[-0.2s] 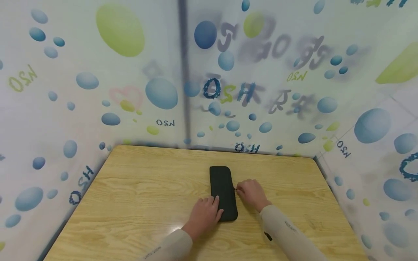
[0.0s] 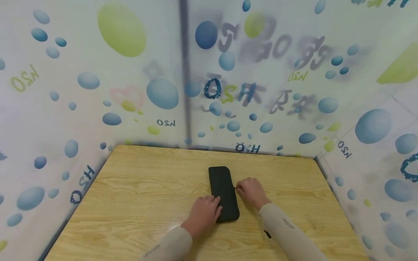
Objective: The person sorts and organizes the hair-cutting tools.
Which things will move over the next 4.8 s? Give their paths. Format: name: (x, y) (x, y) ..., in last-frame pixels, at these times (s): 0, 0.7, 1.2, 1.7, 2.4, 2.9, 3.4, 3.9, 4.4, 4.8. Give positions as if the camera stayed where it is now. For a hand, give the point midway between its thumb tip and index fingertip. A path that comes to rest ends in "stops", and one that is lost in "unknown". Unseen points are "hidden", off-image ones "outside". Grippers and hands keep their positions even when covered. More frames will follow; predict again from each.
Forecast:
right hand: (234, 189) (234, 190) (235, 192) (236, 195) (237, 200) (239, 204) (239, 208) (240, 213) (239, 217) (238, 220)

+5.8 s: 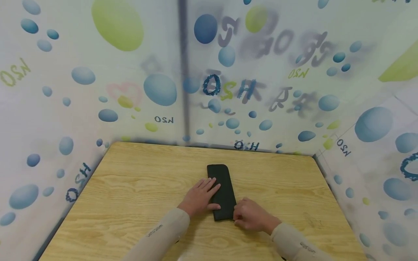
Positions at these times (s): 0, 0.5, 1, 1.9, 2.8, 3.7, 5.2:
right hand: (232, 223) (227, 225) (219, 226) (217, 226) (222, 225) (221, 225) (265, 189)

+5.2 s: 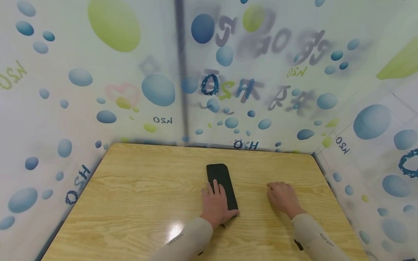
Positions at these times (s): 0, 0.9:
left hand: (227, 198) (221, 205)

